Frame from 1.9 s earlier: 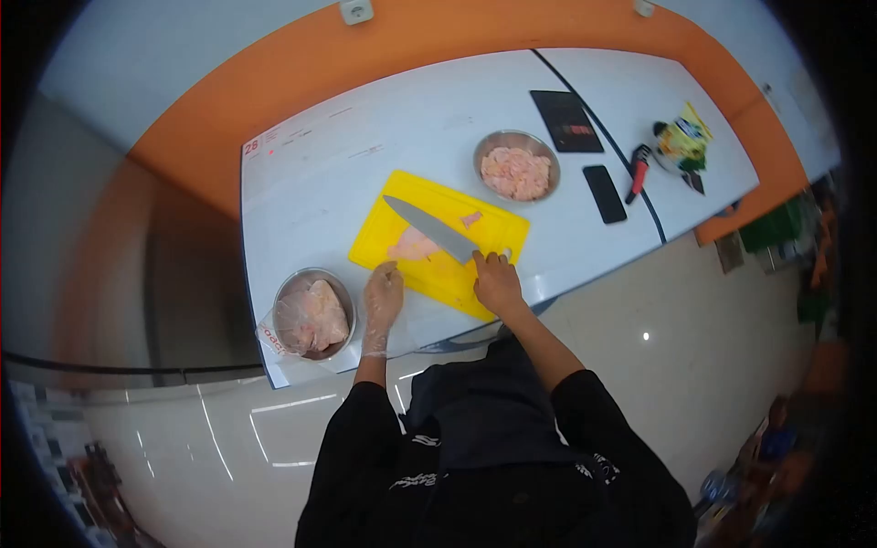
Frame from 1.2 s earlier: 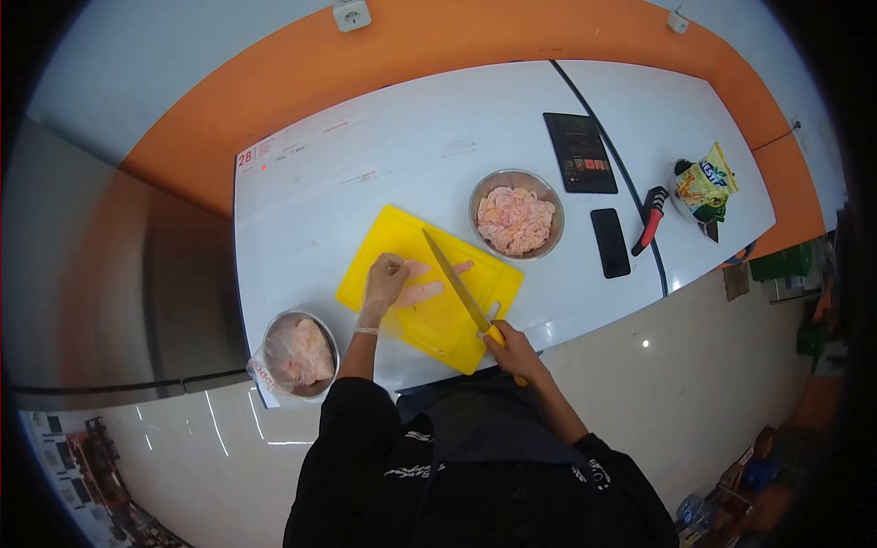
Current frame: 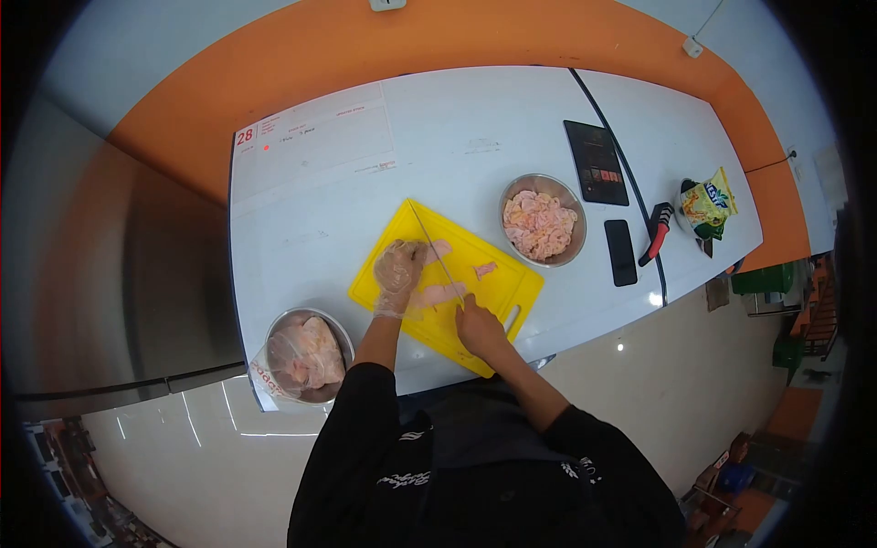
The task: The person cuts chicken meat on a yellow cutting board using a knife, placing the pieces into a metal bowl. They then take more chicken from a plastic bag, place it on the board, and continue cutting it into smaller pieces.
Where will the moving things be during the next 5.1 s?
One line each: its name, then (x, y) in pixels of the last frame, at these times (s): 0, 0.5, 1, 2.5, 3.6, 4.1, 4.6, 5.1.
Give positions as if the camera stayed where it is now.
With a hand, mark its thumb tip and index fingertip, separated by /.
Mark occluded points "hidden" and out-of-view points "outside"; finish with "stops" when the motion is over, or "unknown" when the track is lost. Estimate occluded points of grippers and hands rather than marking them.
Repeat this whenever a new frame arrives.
yellow-handled chef's knife: (449, 277) (452, 291) (457, 319) (488, 320) (516, 357) (526, 358) (525, 353) (468, 313)
bunch of thin chicken slices: (434, 273) (426, 276) (434, 276) (432, 295) (452, 317) (481, 255) hidden hidden
left hand: (422, 249)/(418, 246) (403, 270)/(394, 261) (407, 258)/(399, 256) (404, 294)/(400, 267) (460, 332)/(465, 319) (489, 265)/(490, 260) (459, 309)/(452, 281) (297, 367)/(287, 367)
right hand: (457, 309)/(468, 307) (468, 330)/(479, 326) (471, 353)/(482, 351) (505, 350)/(508, 346) (534, 388)/(539, 389) (535, 390)/(539, 393) (529, 387)/(533, 392) (487, 336)/(492, 336)

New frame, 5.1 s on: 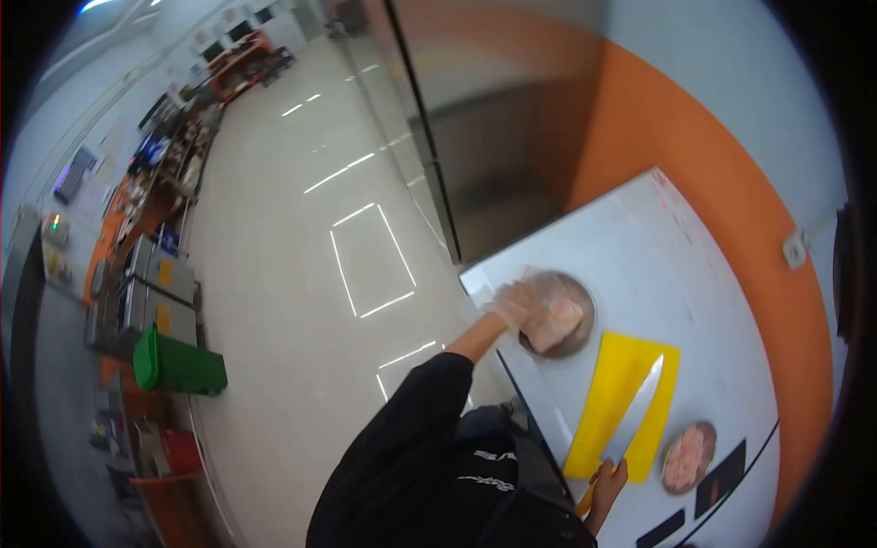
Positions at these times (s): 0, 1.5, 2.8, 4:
left hand: (541, 308)/(531, 296) (526, 303)/(536, 303) (546, 333)/(543, 317) (527, 284)/(531, 279)
right hand: (608, 458)/(608, 462) (596, 456)/(596, 461) (591, 456)/(588, 462) (595, 465)/(591, 470)

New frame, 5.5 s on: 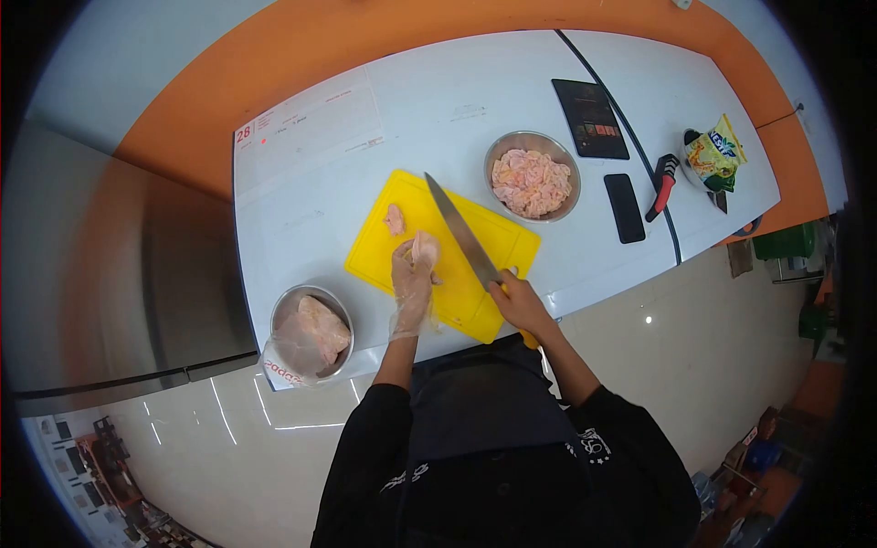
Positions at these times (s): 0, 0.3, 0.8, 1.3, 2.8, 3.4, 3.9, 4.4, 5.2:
yellow-handled chef's knife: (478, 260) (520, 302) (505, 274) (494, 273) (487, 293) (486, 294) (485, 280) (490, 283) (488, 273)
large flat chicken piece: (425, 252) (414, 268) (458, 244) (447, 258) (428, 256) (432, 246) (455, 246) (448, 251) (444, 242)
left hand: (426, 253)/(411, 242) (413, 266)/(389, 253) (459, 234)/(452, 239) (437, 260)/(432, 251) (425, 238)/(416, 234) (422, 225)/(412, 215) (437, 229)/(428, 220) (433, 228)/(432, 226) (451, 270)/(450, 257)
right hand: (491, 285)/(496, 282) (528, 327)/(535, 327) (516, 308)/(523, 309) (506, 302)/(513, 301) (500, 315)/(507, 316) (504, 319)/(510, 320) (501, 305)/(507, 307) (506, 310)/(513, 311) (507, 300)/(514, 300)

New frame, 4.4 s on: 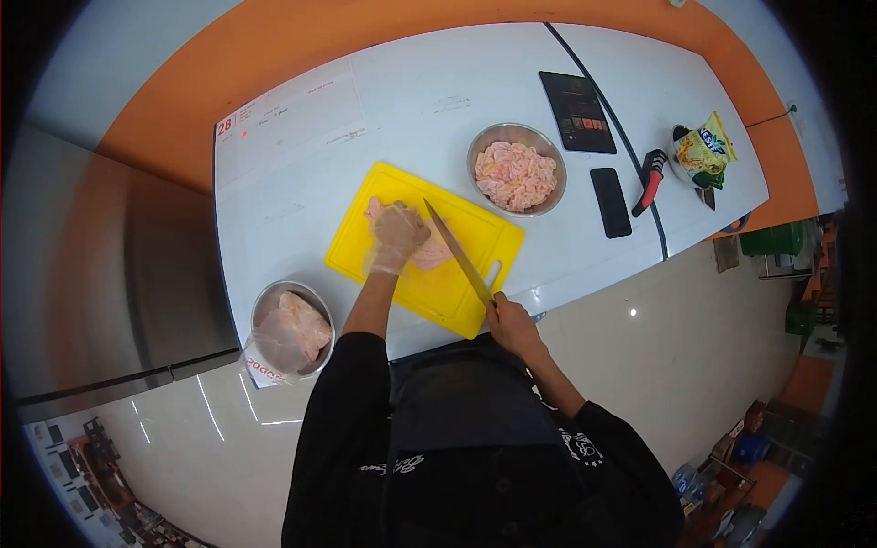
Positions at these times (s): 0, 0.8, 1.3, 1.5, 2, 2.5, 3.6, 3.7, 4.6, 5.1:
yellow-handled chef's knife: (473, 278) (471, 267) (466, 253) (485, 265) (482, 266) (469, 252) (479, 281) (491, 293) (425, 232) (460, 247)
large flat chicken piece: (430, 245) (426, 236) (426, 238) (425, 237) (427, 232) (427, 239) (431, 245) (431, 245) (413, 240) (384, 245)
left hand: (415, 222)/(413, 219) (433, 265)/(431, 252) (413, 236)/(404, 218) (389, 222)/(377, 204) (427, 262)/(429, 254) (418, 258)/(413, 256) (399, 228)/(391, 230) (399, 228)/(391, 230) (417, 256)/(412, 267) (388, 235)/(377, 229)
right hand: (489, 305)/(496, 306) (490, 295)/(497, 295) (488, 277)/(495, 275) (501, 289)/(509, 290) (501, 291)/(509, 291) (486, 279)/(493, 278) (507, 314)/(516, 313) (515, 322)/(524, 322) (449, 258)/(456, 256) (478, 275)/(486, 276)

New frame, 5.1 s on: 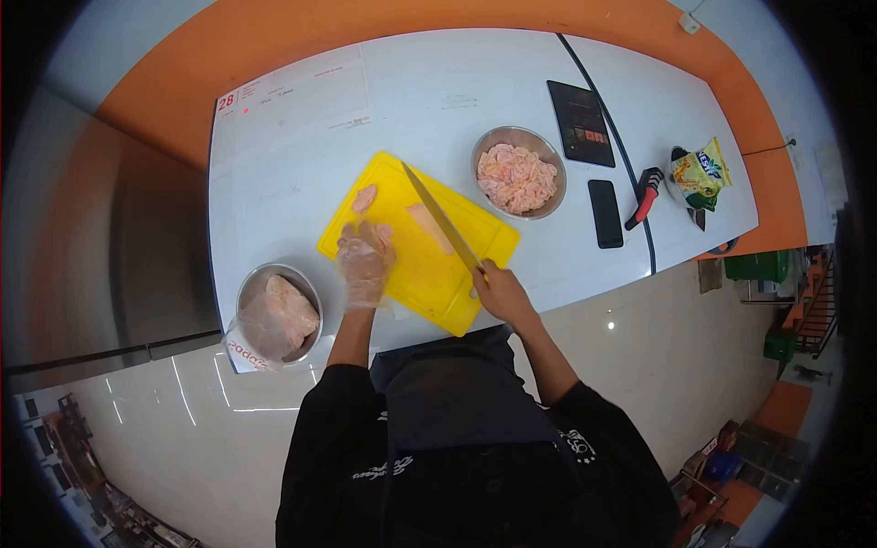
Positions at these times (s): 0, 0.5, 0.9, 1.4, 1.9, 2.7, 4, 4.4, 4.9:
yellow-handled chef's knife: (458, 244) (492, 290) (512, 273) (476, 265) (450, 236) (447, 230) (434, 261) (433, 293) (420, 274)
narrow chicken strip: (430, 227) (446, 236) (470, 228) (437, 243) (444, 242) (425, 246) (418, 250) (424, 249) (426, 249)
left hand: (386, 225)/(376, 218) (440, 226)/(432, 220) (473, 218)/(466, 210) (416, 246)/(407, 233) (428, 235)/(424, 235) (399, 257)/(397, 248) (391, 264)/(388, 259) (402, 254)/(392, 259) (401, 259)/(394, 261)
right hand: (474, 273)/(481, 275) (501, 325)/(507, 330) (518, 304)/(523, 312) (485, 296)/(493, 300) (459, 274)/(465, 273) (461, 264)/(469, 264) (447, 291)/(455, 291) (446, 326)/(455, 326) (432, 305)/(441, 301)

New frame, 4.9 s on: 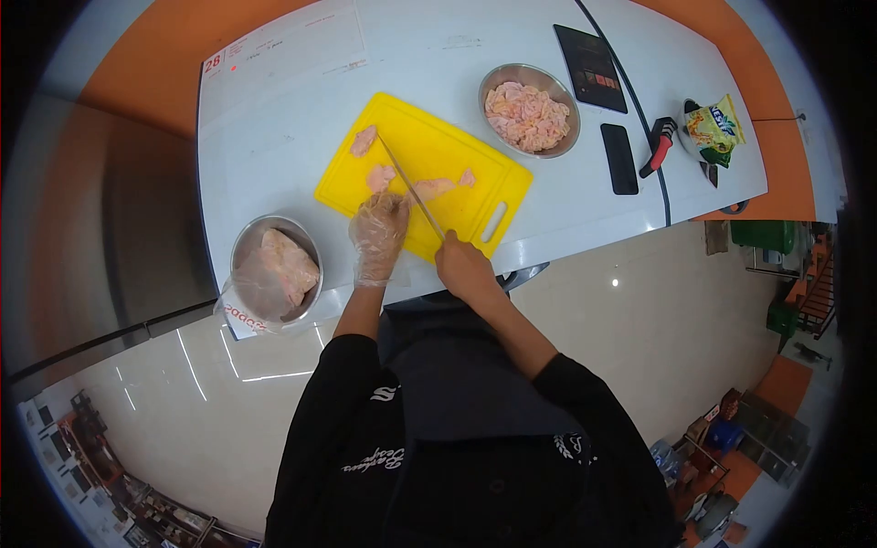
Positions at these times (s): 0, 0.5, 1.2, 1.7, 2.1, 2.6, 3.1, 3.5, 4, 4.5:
yellow-handled chef's knife: (428, 216) (506, 210) (485, 230) (539, 242) (540, 239) (487, 220) (474, 216) (485, 208) (508, 200) (490, 205)
large flat chicken piece: (380, 178) (380, 178) (380, 178) (380, 178) (391, 175) (407, 170) (420, 184) (422, 159) (466, 148) (430, 181)
narrow chicken strip: (433, 188) (431, 189) (417, 200) (523, 133) hidden hidden hidden hidden hidden hidden
left hand: (406, 201)/(399, 204) (424, 213)/(417, 209) (427, 213)/(427, 196) (523, 141)/(526, 130) (396, 150)/(389, 132) (413, 156)/(411, 168) (417, 180)/(411, 182) (414, 147)/(418, 150) (478, 137)/(471, 140) (401, 179)/(384, 166)
right hand: (441, 250)/(450, 246) (513, 238)/(513, 245) (497, 261)/(503, 270) (535, 276)/(532, 286) (536, 275)/(532, 283) (497, 255)/(499, 258) (489, 245)/(494, 247) (496, 243)/(503, 244) (517, 237)/(521, 242) (498, 237)/(504, 240)

